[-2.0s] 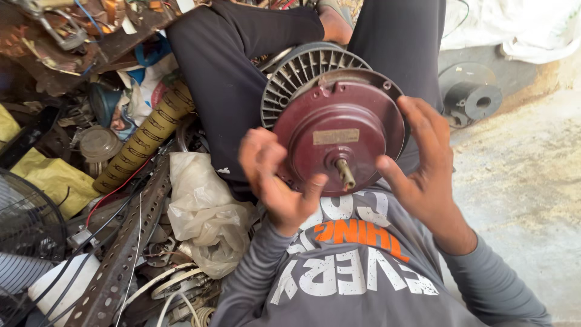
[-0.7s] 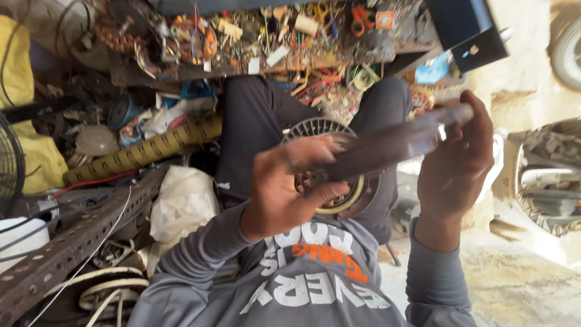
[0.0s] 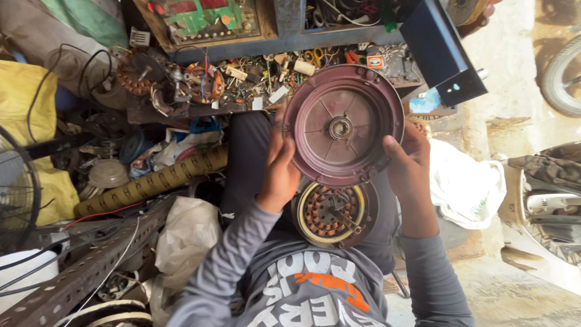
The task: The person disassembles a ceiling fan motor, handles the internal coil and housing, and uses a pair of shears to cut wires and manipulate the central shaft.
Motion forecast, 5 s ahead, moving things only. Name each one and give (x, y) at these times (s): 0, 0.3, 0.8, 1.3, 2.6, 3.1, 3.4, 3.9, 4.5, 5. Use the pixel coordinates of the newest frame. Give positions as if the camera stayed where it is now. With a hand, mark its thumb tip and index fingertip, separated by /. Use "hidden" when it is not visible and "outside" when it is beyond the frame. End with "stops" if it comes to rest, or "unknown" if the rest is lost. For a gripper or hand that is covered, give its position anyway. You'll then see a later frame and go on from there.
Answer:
maroon motor cover with label: (342, 125) (333, 112) (366, 95) (389, 94) (344, 69) (350, 81) (353, 87) stops
copper coil stator with shaft: (330, 211) (330, 211) (330, 211) (330, 211) (330, 211) (334, 194) (332, 194) (338, 211) stops
yellowish metal rotor ring: (330, 212) (330, 212) (330, 212) (330, 212) (330, 212) (330, 212) (330, 212) (350, 215) (358, 223) (355, 225)
left hand: (286, 142)/(287, 109) (304, 129)/(305, 117) (336, 133)/(329, 100) (359, 136)/(358, 101) (318, 65)/(308, 67) unknown
right hand: (385, 140)/(387, 120) (357, 146)/(359, 122) (333, 158)/(336, 112) (344, 160)/(334, 118) (384, 149)/(391, 136) (342, 219)/(352, 201) (341, 201)/(349, 196) (366, 226)/(367, 210) (341, 223)/(349, 211) (363, 212)/(368, 190)

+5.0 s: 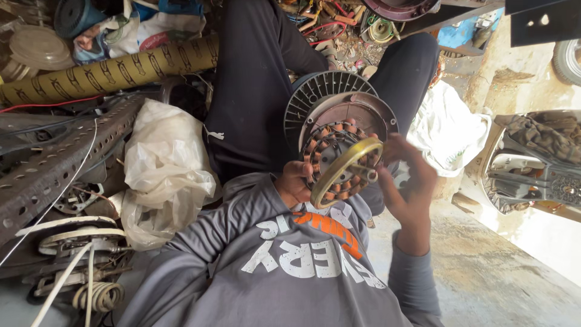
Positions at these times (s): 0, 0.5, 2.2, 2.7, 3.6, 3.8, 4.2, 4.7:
copper coil stator with shaft: (338, 162) (335, 161) (266, 159) (256, 172) (278, 153) (282, 150) stops
yellowish metal rotor ring: (347, 173) (348, 180) (458, 113) hidden hidden hidden hidden hidden
left hand: (308, 168)/(336, 165) (297, 170)/(323, 160) (272, 168)/(290, 113) (236, 181)/(268, 127) (249, 160)/(282, 123) (248, 153)/(283, 120) (246, 152)/(281, 117) (243, 155)/(281, 115)
right hand: (386, 171)/(396, 144) (387, 165)/(379, 161) (475, 130)/(457, 135) unknown

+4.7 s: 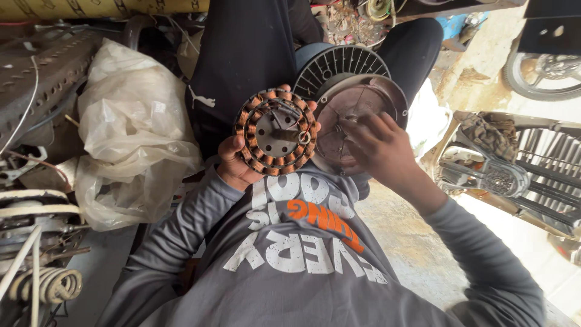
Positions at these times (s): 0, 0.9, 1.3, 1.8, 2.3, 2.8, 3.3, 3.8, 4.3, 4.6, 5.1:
maroon motor housing with dusty ribbed interior: (356, 123) (358, 121) (350, 112) (350, 112) (350, 112) (353, 114) (414, 175) (391, 198) (397, 189) (389, 204) (390, 205)
copper coil stator with shaft: (276, 132) (276, 127) (272, 128) (250, 118) (234, 104) (257, 98) (287, 99) (291, 100) (288, 97) (287, 98) (283, 101)
left hand: (240, 139)/(288, 94) (236, 138)/(285, 90) (228, 140)/(278, 85) (205, 127)/(248, 78) (187, 116)/(239, 64) (212, 98)/(262, 59) (253, 105)/(292, 58) (262, 110)/(296, 60) (258, 106)/(290, 55) (259, 107)/(287, 60) (256, 108)/(284, 65)
right hand: (351, 147)/(351, 133) (394, 135)/(395, 126) (401, 115)/(411, 100) (366, 89)/(372, 73) unknown

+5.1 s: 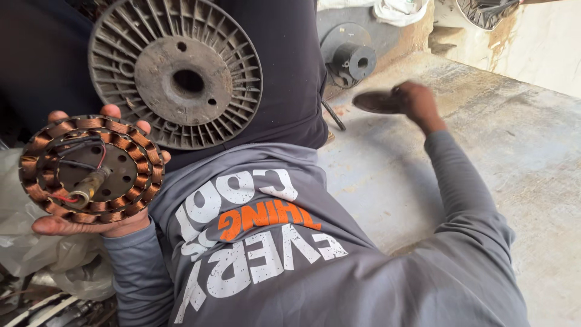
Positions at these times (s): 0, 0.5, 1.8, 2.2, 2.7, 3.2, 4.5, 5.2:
maroon motor housing with dusty ribbed interior: (381, 102) (363, 37) (179, 117) stops
copper coil stator with shaft: (92, 168) (67, 199) (116, 177) (100, 190) (72, 191) (73, 182) hidden (78, 182)
left hand: (37, 230)/(64, 123) (5, 276)/(31, 149) (81, 218)/(101, 153) (59, 232)/(78, 152) (20, 235)/(47, 139) (21, 222)/(57, 131) unknown
right hand: (402, 100)/(394, 92) (426, 44)/(435, 18) (219, 157)/(193, 109) (221, 109)/(199, 86) outside outside outside outside

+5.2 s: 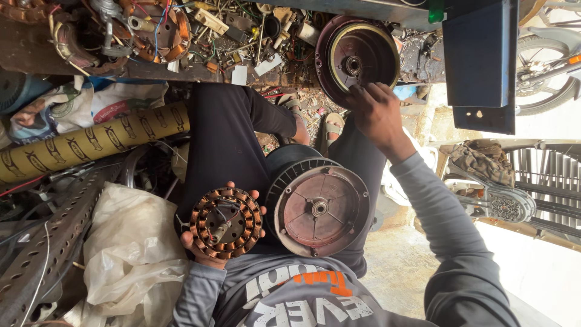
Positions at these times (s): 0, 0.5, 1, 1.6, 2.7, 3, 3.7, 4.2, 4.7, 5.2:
maroon motor housing with dusty ribbed interior: (320, 210) (320, 210) (320, 210) (359, 186) (373, 225) stops
copper coil stator with shaft: (226, 223) (225, 224) (230, 225) (242, 226) (261, 223) (327, 237) (311, 234) (309, 226) (313, 226) (320, 230)
left hand: (184, 238)/(232, 183) (183, 240)/(232, 185) (188, 241)/(235, 184) (204, 236)/(244, 189) (243, 211)/(270, 180) (315, 235)/(327, 188) (278, 237)/(301, 186) (255, 240)/(251, 204) unknown
right hand: (351, 100)/(352, 90) (352, 99)/(355, 89) (391, 128)/(400, 113) (406, 203)/(408, 187) (402, 242)/(400, 252) (426, 227)/(430, 223) (340, 243)/(350, 233) (326, 242)/(323, 232) (314, 242)/(344, 225) (323, 235)/(333, 233)

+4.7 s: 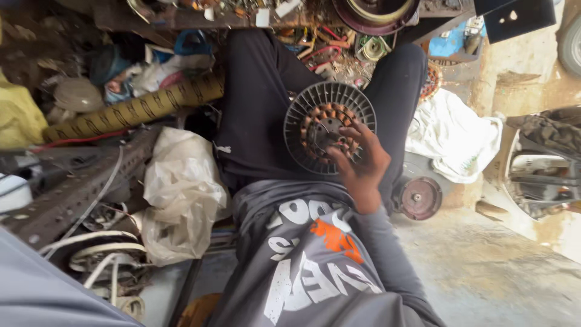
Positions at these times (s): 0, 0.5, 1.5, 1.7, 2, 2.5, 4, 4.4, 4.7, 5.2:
maroon motor cover with label: (374, 11) (374, 11) (374, 11) (374, 11) (385, 8) (378, 13) (473, 50) (490, 90) (508, 115) (534, 188)
copper coil stator with shaft: (329, 133) (333, 131) (354, 120) stops
yellowish metal rotor ring: (377, 6) (377, 6) outside outside outside outside outside stops
right hand: (331, 148)/(354, 124) (338, 138)/(342, 124) (387, 41)/(396, 12) (372, 30)/(375, 15) (382, 25)/(385, 6) outside (439, 83)/(501, 40) (434, 124)/(470, 82) (444, 133)/(466, 104) (499, 179)/(515, 162)

